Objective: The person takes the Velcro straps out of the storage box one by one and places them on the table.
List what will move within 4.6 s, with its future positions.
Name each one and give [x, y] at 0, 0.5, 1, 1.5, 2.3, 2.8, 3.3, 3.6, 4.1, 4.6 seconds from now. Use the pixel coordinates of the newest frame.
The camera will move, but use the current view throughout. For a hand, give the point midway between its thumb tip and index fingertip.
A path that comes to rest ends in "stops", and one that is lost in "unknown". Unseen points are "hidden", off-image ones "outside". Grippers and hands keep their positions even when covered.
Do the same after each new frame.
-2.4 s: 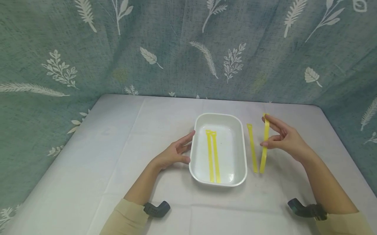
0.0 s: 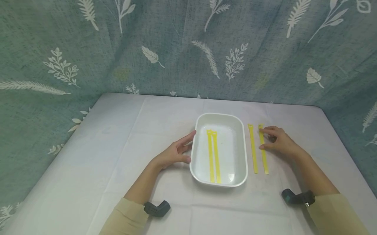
yellow Velcro strap: [263, 149] [263, 149] [262, 149] [268, 139] stops
right hand: [252, 138] [252, 138] [252, 136] [249, 130] [239, 113] [222, 111] [208, 120] [204, 126] [203, 136] [200, 136]

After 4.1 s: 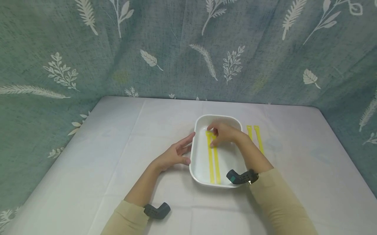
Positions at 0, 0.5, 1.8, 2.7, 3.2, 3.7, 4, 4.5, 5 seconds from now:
yellow Velcro strap: [210, 157] [205, 156] [199, 147] [207, 138] [209, 135] [211, 132] [215, 128] [225, 125] [240, 125]
right hand: [202, 137] [199, 137] [196, 132] [197, 119] [199, 117] [201, 117] [206, 112] [216, 107] [230, 108]

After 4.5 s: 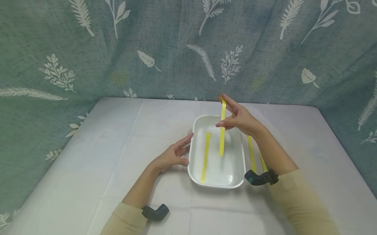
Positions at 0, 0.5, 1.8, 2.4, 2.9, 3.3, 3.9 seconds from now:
yellow Velcro strap: [223, 126] [238, 126] [272, 140] [274, 148] [271, 148] stops
right hand: [214, 108] [228, 109] [260, 124] [261, 133] [259, 135] [258, 137] [258, 142]

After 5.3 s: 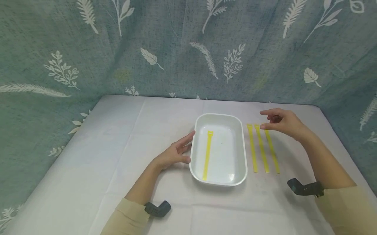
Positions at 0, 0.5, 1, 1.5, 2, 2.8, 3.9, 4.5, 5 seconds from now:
right hand: [253, 120] [246, 107] [228, 107] [210, 114] [202, 120] [202, 135] [196, 137] [197, 136] [196, 132]

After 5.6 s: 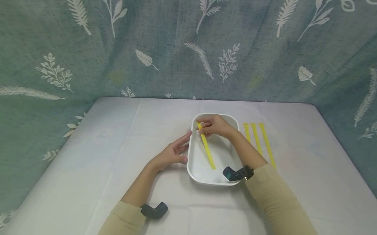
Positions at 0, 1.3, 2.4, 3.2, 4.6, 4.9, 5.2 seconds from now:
yellow Velcro strap: [206, 145] [206, 131] [228, 121] [251, 122] [283, 145] [280, 148] [278, 147]
right hand: [191, 126] [194, 117] [218, 106] [243, 108] [272, 132] [269, 135] [267, 134]

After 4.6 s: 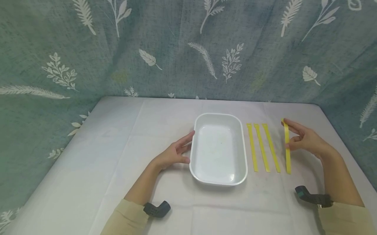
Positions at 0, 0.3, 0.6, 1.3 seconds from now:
right hand: [275, 132] [272, 135] [271, 135] [268, 141]

